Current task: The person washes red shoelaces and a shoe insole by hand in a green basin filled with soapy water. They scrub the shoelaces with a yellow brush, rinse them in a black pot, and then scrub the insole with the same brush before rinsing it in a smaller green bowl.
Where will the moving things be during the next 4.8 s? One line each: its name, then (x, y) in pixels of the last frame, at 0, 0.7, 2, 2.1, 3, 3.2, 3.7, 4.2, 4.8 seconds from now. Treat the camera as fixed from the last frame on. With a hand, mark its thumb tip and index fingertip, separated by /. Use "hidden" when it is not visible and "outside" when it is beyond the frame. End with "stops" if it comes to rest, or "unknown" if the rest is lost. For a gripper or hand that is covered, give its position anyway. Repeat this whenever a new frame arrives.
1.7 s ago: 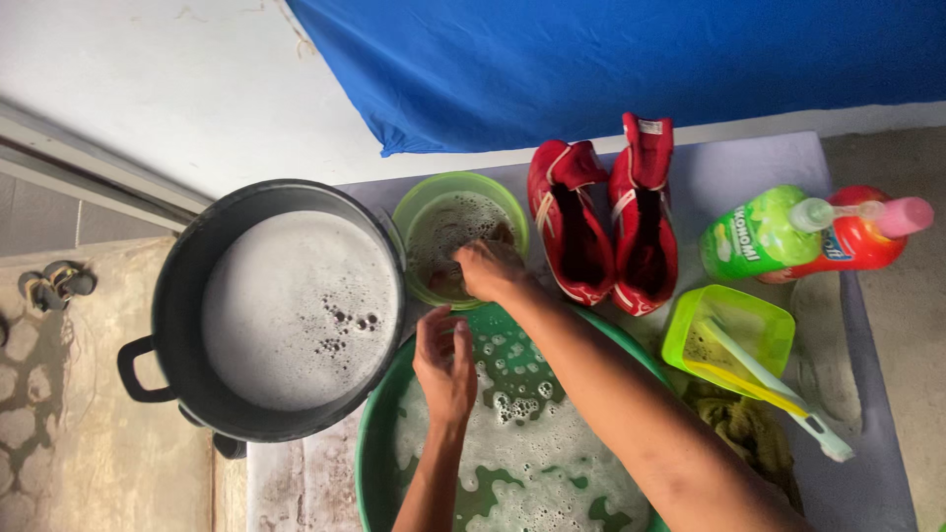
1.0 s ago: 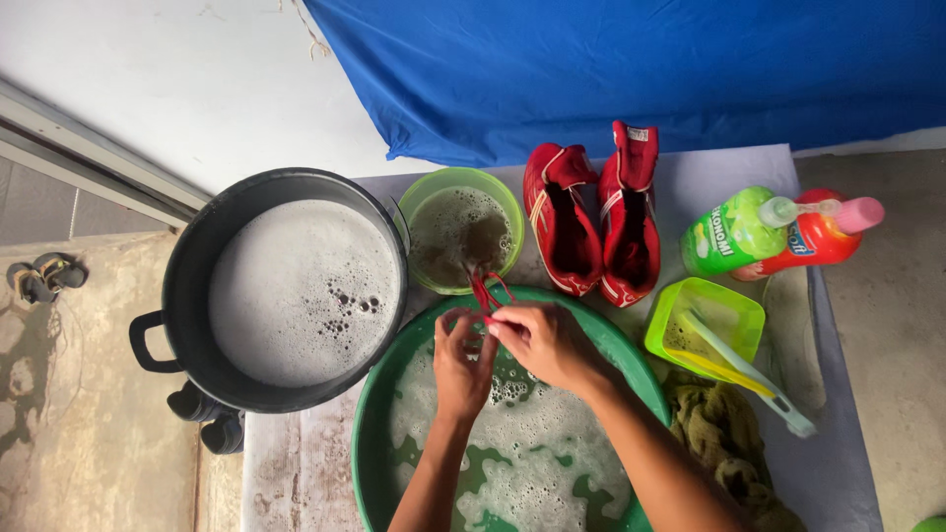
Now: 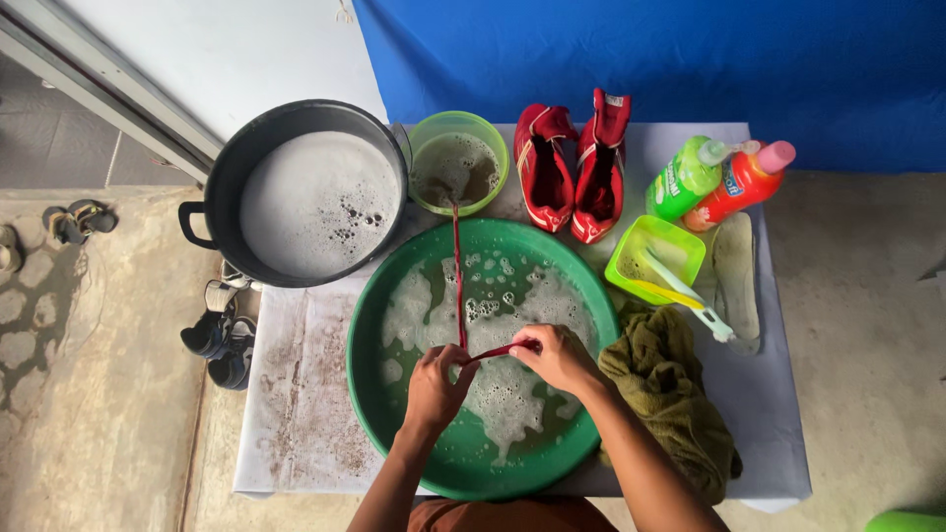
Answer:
red shoelace: (463, 328) (420, 370) (494, 346) (504, 338) (486, 316) (489, 316) (485, 321) stops
left hand: (476, 365)/(464, 362) (430, 397)/(422, 395) (421, 378)/(422, 371) (414, 374)/(415, 368) (405, 350)/(405, 331) (420, 353)/(415, 327) (455, 356)/(452, 330) (459, 359)/(455, 333) (448, 346)/(446, 328)
right hand: (512, 353)/(517, 347) (489, 386)/(499, 387) (604, 297)/(610, 304) (618, 287)/(625, 293) (576, 305)/(574, 305) (540, 322)/(567, 292) (463, 370)/(463, 374) (468, 375)/(466, 377) (462, 387)/(461, 384)

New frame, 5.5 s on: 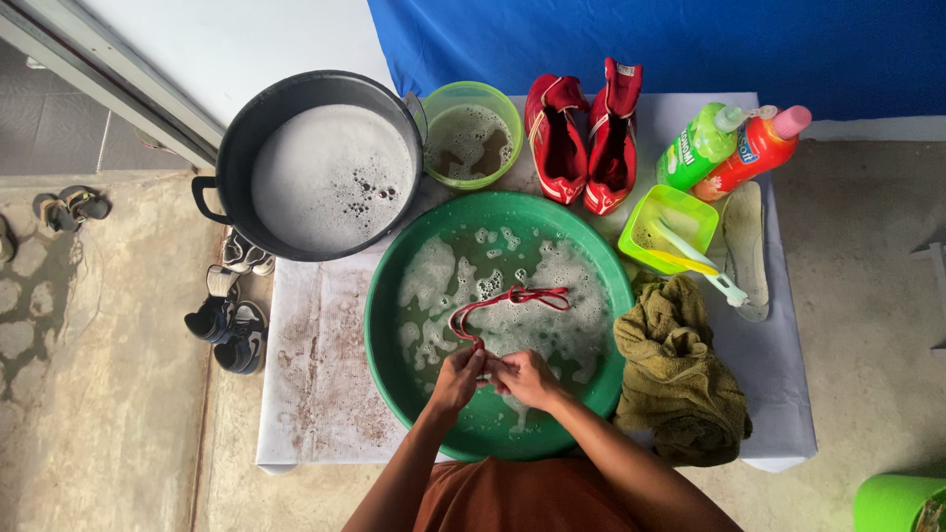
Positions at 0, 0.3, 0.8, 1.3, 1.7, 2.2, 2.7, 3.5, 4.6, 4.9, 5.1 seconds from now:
red shoelace: (491, 301) (491, 301) (489, 309) (483, 312) (487, 314) (464, 317) (479, 312) (473, 311) (460, 327) stops
left hand: (479, 352)/(493, 364) (463, 355)/(474, 369) (411, 331)/(418, 349) (388, 326)/(395, 349) (417, 337)/(423, 359) (336, 329)/(349, 347) (383, 323)/(394, 343) (474, 337)/(485, 349) (487, 372)/(503, 379) (479, 365)/(501, 374) (483, 367)/(496, 373)
right hand: (491, 369)/(495, 383) (526, 331)/(536, 302) (566, 295)/(573, 296) (553, 304)/(560, 307) (545, 309)/(539, 282) (566, 297)/(574, 287) (571, 304)/(582, 303) (535, 333)/(533, 325) (503, 367)/(500, 354) (497, 386)/(494, 368) (491, 385)/(491, 364)

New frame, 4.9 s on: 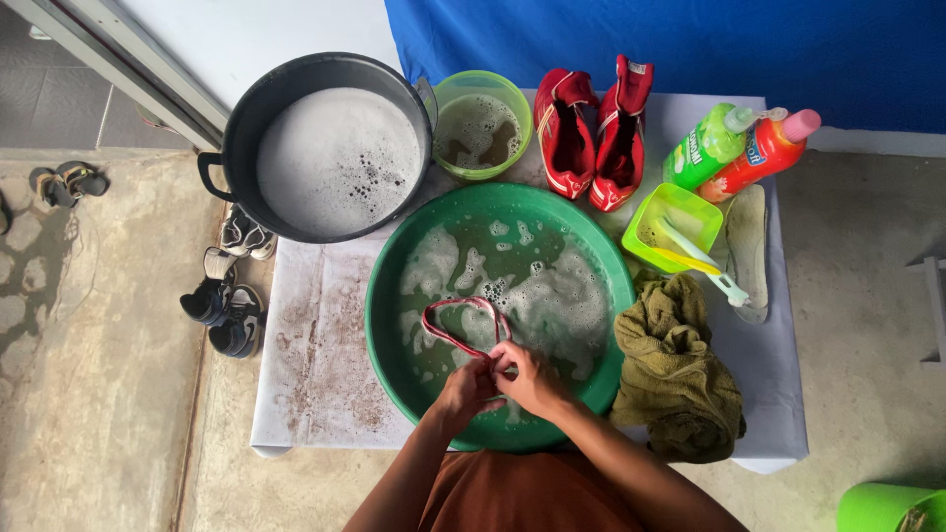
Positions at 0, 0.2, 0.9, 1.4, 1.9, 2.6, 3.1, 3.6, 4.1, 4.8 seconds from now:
red shoelace: (463, 321) (460, 320) (483, 346) (501, 324) (507, 320) (500, 326) (493, 327) (503, 326) (507, 320) (521, 327)
left hand: (479, 357)/(500, 367) (483, 359)/(496, 365) (466, 336)/(467, 354) (450, 335)/(446, 356) (486, 334)/(476, 356) (479, 345)/(474, 359) (475, 332)/(489, 347) (480, 328)/(494, 341) (482, 322)/(495, 336) (513, 341)/(520, 362)
right hand: (497, 378)/(495, 360) (491, 377)/(492, 356) (509, 367)/(496, 369) (542, 325)/(549, 315) (541, 315)/(540, 295) (511, 317)/(504, 319) (512, 315)/(515, 326) (526, 292)/(526, 310) (528, 294)/(530, 313) (532, 291)/(536, 308)

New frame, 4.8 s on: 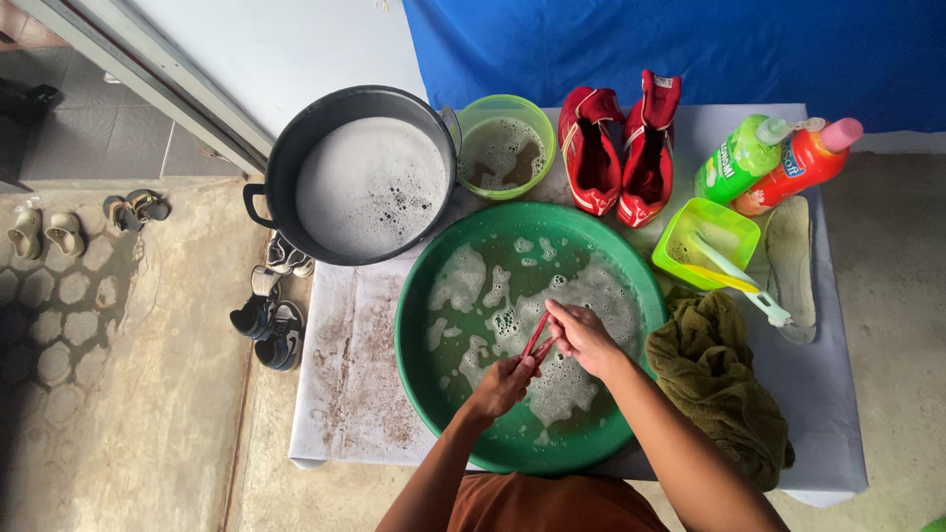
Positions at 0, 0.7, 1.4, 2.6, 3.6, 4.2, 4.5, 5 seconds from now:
red shoelace: (538, 341) (544, 347) (528, 342) (537, 341) (547, 324) (558, 317) (553, 321) (543, 324)
yellow toothbrush: (718, 278) (718, 278) (718, 278) (718, 278) (718, 278) (686, 258) (682, 249) (681, 248)
left hand: (530, 356)/(538, 377) (537, 364)/(532, 388) (513, 350)/(521, 354) (525, 359)/(531, 366) (539, 343)/(537, 354) (551, 333)/(546, 349) (541, 336)/(543, 349) (532, 338)/(530, 355)
right hand: (549, 305)/(553, 323) (551, 312)/(553, 328) (549, 321)/(546, 325) (552, 314)/(551, 317) (603, 274)/(603, 268) (682, 269)/(680, 276) (685, 261)/(682, 269) (686, 260)/(685, 264)

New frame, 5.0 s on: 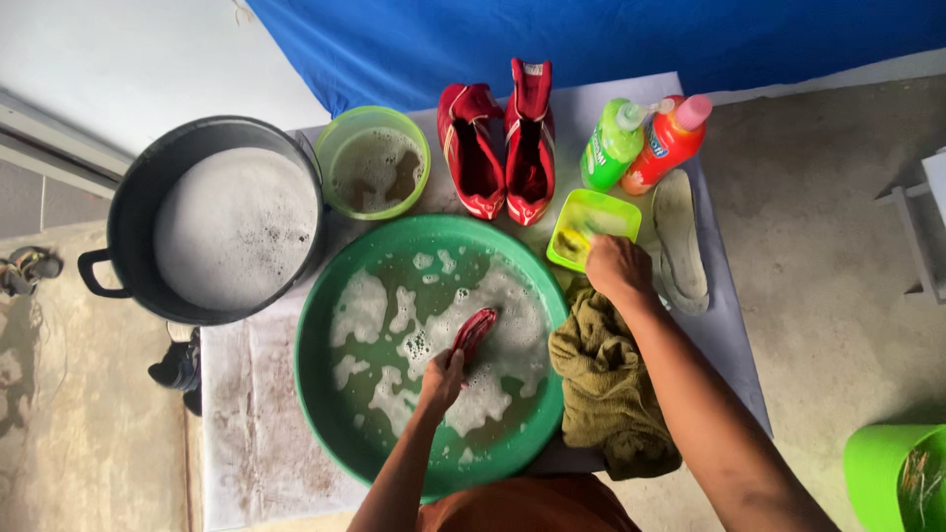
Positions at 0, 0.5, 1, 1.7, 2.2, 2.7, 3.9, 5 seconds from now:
red shoelace: (471, 334) (453, 351) (451, 356) (439, 363) (452, 348) stops
yellow toothbrush: (579, 248) (491, 352) (462, 368) (430, 390) (499, 328) (414, 394) (436, 374) (412, 400)
left hand: (460, 352)/(464, 368) (440, 369)/(445, 378) (441, 372)/(435, 371) (404, 382)/(402, 380) (400, 384)/(401, 386) stops
right hand: (594, 252)/(595, 256) (513, 364)/(511, 349) (486, 379)/(492, 368) (443, 398)/(451, 374) (513, 342)/(515, 318) (442, 401)/(443, 392) (464, 381)/(464, 376) (445, 404)/(445, 399)

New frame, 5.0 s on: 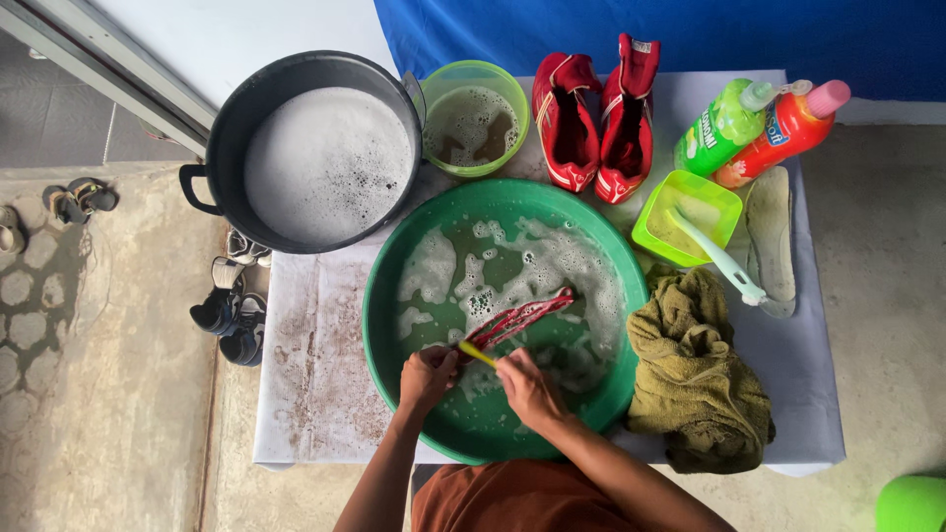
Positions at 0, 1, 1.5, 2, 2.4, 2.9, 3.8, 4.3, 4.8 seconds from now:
yellow toothbrush: (480, 356) (487, 338) (491, 336) (519, 336) (514, 349) (548, 317) (546, 315) (533, 317) (521, 318)
right hand: (500, 372)/(501, 367) (502, 356)/(503, 349) (509, 354)/(509, 348) (532, 358)/(532, 353) (533, 364)/(533, 356) (559, 337)/(562, 331) (556, 333)/(559, 331) (548, 340)/(548, 337) (533, 337)/(537, 336)

